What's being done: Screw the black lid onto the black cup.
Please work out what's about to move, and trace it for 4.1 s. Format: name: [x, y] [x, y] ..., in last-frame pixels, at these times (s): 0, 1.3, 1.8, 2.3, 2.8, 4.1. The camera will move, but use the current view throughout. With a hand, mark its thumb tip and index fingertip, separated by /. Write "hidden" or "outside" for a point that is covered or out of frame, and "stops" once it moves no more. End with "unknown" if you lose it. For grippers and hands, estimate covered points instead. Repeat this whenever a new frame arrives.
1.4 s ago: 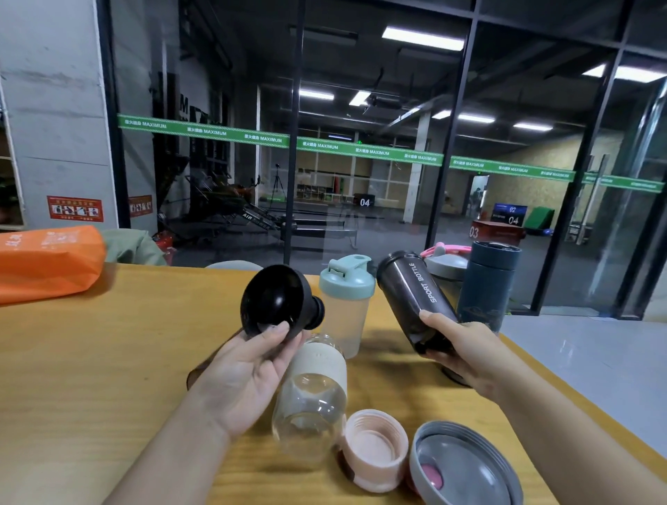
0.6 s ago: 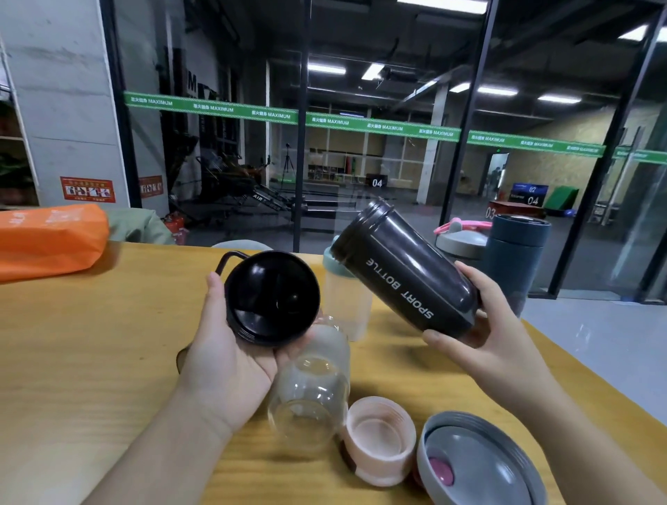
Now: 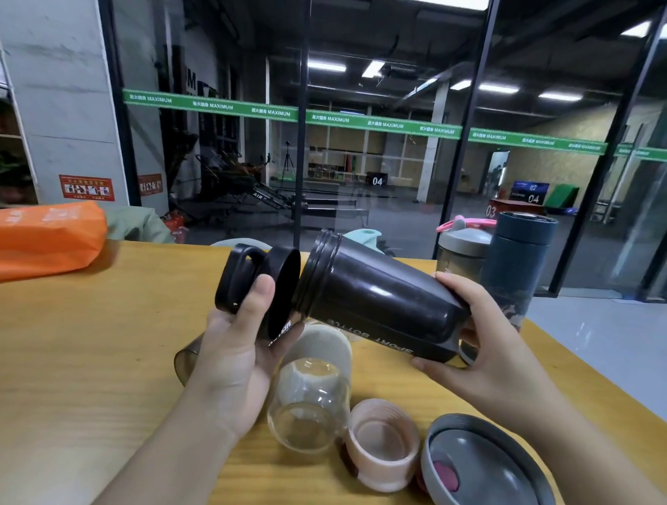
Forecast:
black shaker lid: [261, 289] [269, 294] [272, 294] [277, 296] [292, 299] [281, 296]
black sport bottle cup: [380, 300] [373, 318] [377, 324] [380, 325] [393, 334] [382, 327]
left hand: [275, 284]/[287, 264] [299, 294]/[289, 272] [302, 307]/[291, 271] [308, 319]/[287, 268] [322, 334]/[291, 257] [316, 315]/[298, 274]
right hand: [410, 370]/[430, 279] [410, 369]/[416, 282] [415, 388]/[415, 292] [446, 344]/[422, 300] [465, 304]/[415, 346] [461, 312]/[451, 378]

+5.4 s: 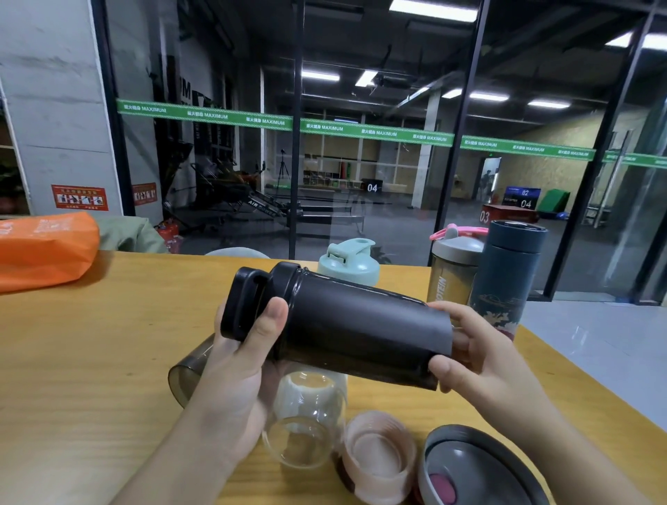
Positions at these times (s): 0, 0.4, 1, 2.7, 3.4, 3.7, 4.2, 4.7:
black shaker lid: [262, 304] [267, 307] [265, 307] [267, 309] [269, 308] [272, 308] [275, 308] [255, 302]
black sport bottle cup: [365, 329] [368, 333] [364, 332] [365, 335] [368, 340] [369, 341] [375, 344] [359, 317]
left hand: [289, 312]/[283, 286] [293, 320]/[283, 281] [285, 318]/[272, 273] [292, 326]/[274, 269] [290, 312]/[289, 281] [295, 316]/[289, 279] [294, 323]/[295, 280] [274, 310]/[257, 266]
right hand: [434, 368]/[420, 304] [441, 340]/[417, 344] [434, 363]/[411, 313] [453, 415]/[409, 337] [436, 369]/[408, 320] [445, 355]/[414, 354] [427, 355]/[446, 405] [443, 414]/[409, 319]

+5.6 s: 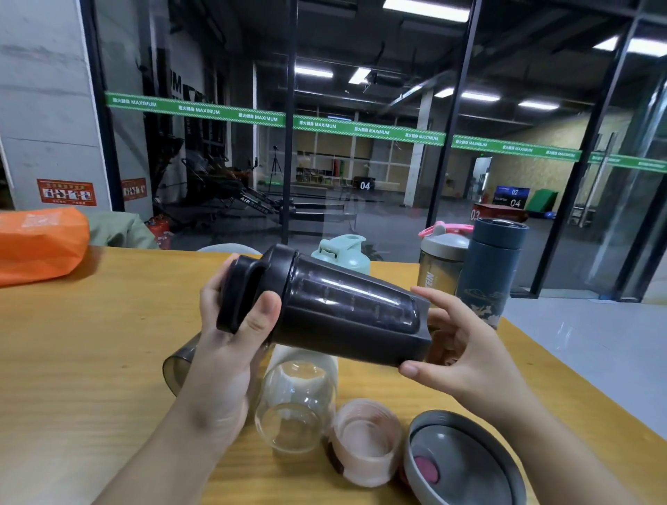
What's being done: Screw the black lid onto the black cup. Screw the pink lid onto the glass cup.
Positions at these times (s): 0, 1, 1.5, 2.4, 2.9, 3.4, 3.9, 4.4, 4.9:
black shaker lid: [256, 293] [311, 304] [404, 268] stops
black sport bottle cup: [353, 310] [356, 329] [392, 331] [387, 330] [388, 328] [398, 331] stops
pink round lid: [365, 440] [365, 440] [365, 440] [365, 440] [365, 440] [365, 440] [362, 432] [392, 358] [407, 344]
glass cup with pale sleeve: [298, 394] [298, 394] [298, 394] [298, 394] [298, 394] [298, 394] [305, 378] [312, 384] [315, 373]
left hand: [280, 311]/[258, 256] [349, 359]/[257, 244] [283, 319]/[242, 273] [254, 357]/[214, 309] [256, 339]/[218, 312] [348, 381]/[350, 338] [345, 402]/[320, 324] [339, 415]/[318, 340] [329, 425]/[303, 334]
right hand: [397, 380]/[407, 288] [325, 359]/[346, 271] [374, 323]/[408, 275] [369, 308]/[416, 288] [375, 308]/[419, 299] [342, 434]/[349, 359] [332, 436]/[367, 412] [374, 345]/[399, 352] [404, 362]/[400, 323]

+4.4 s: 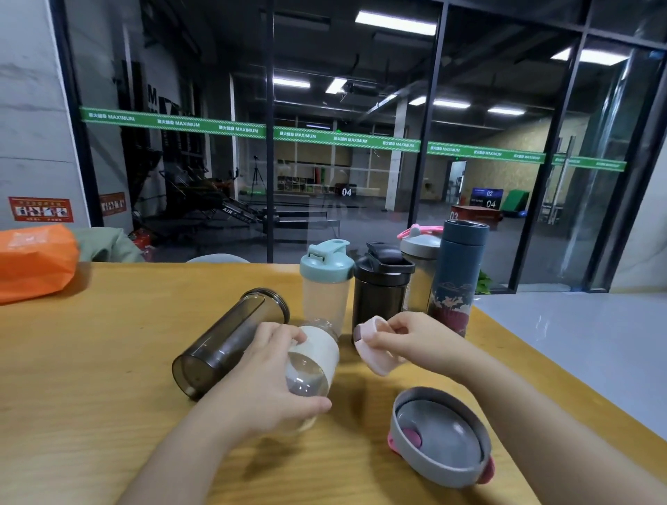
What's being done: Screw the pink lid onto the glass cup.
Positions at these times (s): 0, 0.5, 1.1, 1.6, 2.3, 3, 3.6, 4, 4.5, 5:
pink round lid: [377, 346] [389, 333] [398, 327] [410, 313] [432, 292] [397, 318] [389, 330] [391, 332] [392, 334] [387, 330]
glass cup with pale sleeve: [308, 370] [312, 360] [322, 346] [312, 328] [331, 323] [315, 325] [318, 334] stops
left hand: [333, 395]/[311, 333] [325, 406]/[297, 329] [315, 348]/[292, 316] [266, 296]/[273, 301] [297, 305]/[322, 315] [270, 299]/[285, 304] [277, 306]/[292, 311] stops
right hand: [361, 334]/[384, 341] [387, 346]/[383, 315] [402, 337]/[387, 311] [430, 323]/[388, 301] [439, 308]/[415, 272] [394, 352]/[390, 285] [396, 354]/[382, 294] [401, 319]/[388, 293] [400, 321]/[376, 323] [399, 319]/[387, 290]

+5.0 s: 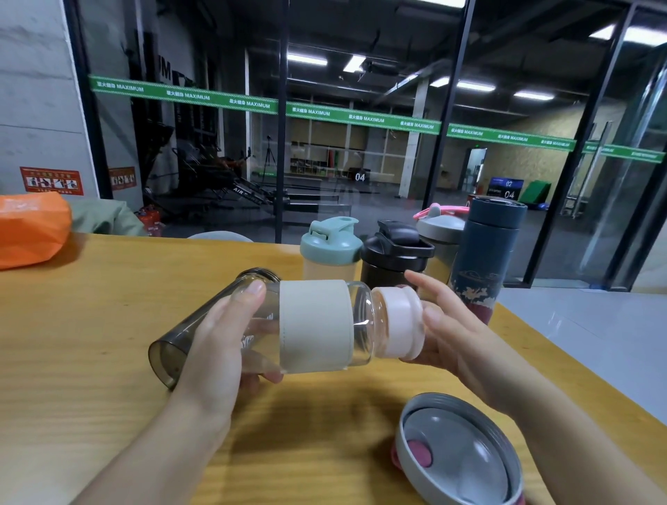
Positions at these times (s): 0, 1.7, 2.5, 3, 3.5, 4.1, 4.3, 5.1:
pink round lid: [397, 323] [404, 325] [403, 325] [403, 325] [411, 337] [400, 324] [404, 328] [397, 319]
glass cup with pale sleeve: [313, 326] [316, 326] [323, 331] [316, 327] [324, 333] [314, 327] [316, 328] [311, 323]
left hand: [260, 288]/[288, 300] [262, 291]/[292, 296] [269, 295]/[298, 298] [263, 287]/[289, 295] [273, 295]/[299, 302] [261, 289]/[288, 298] [267, 288]/[293, 297] [259, 288]/[287, 297]
right hand: [413, 311]/[400, 276] [410, 367]/[399, 275] unknown

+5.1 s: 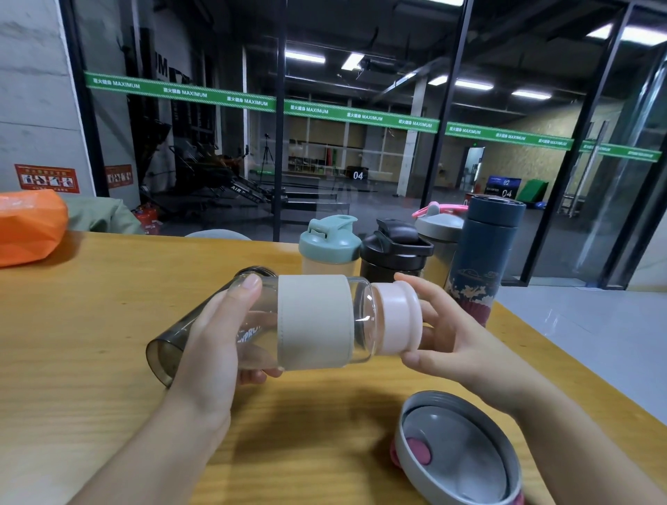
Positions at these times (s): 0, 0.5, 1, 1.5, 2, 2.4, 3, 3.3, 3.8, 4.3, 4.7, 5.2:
pink round lid: [396, 318] [403, 328] [399, 325] [397, 322] [404, 332] [406, 330] [428, 322] [440, 304] [384, 278] [323, 259] [325, 266] [327, 263]
glass cup with pale sleeve: [311, 322] [318, 327] [315, 324] [313, 323] [319, 328] [317, 330] [337, 327] [354, 330] [333, 333] [318, 328] [321, 332] [323, 326]
left hand: [259, 286]/[286, 295] [264, 290]/[294, 293] [261, 287]/[289, 290] [264, 286]/[286, 293] [266, 290]/[296, 294] [266, 292]/[295, 306] [296, 305]/[306, 288] [349, 404]/[309, 299] [345, 400]/[317, 314] [348, 376]/[306, 326] [349, 379]/[311, 331] [350, 370]/[309, 324]
right hand: [402, 361]/[390, 278] [421, 382]/[382, 371] [406, 343]/[382, 291] [399, 350]/[391, 272] [399, 327]/[379, 306] [400, 353]/[386, 297] [427, 328]/[401, 298] [440, 307]/[418, 272] [423, 328]/[393, 262] [437, 308]/[397, 281] [416, 312]/[392, 293] [408, 318]/[384, 302]

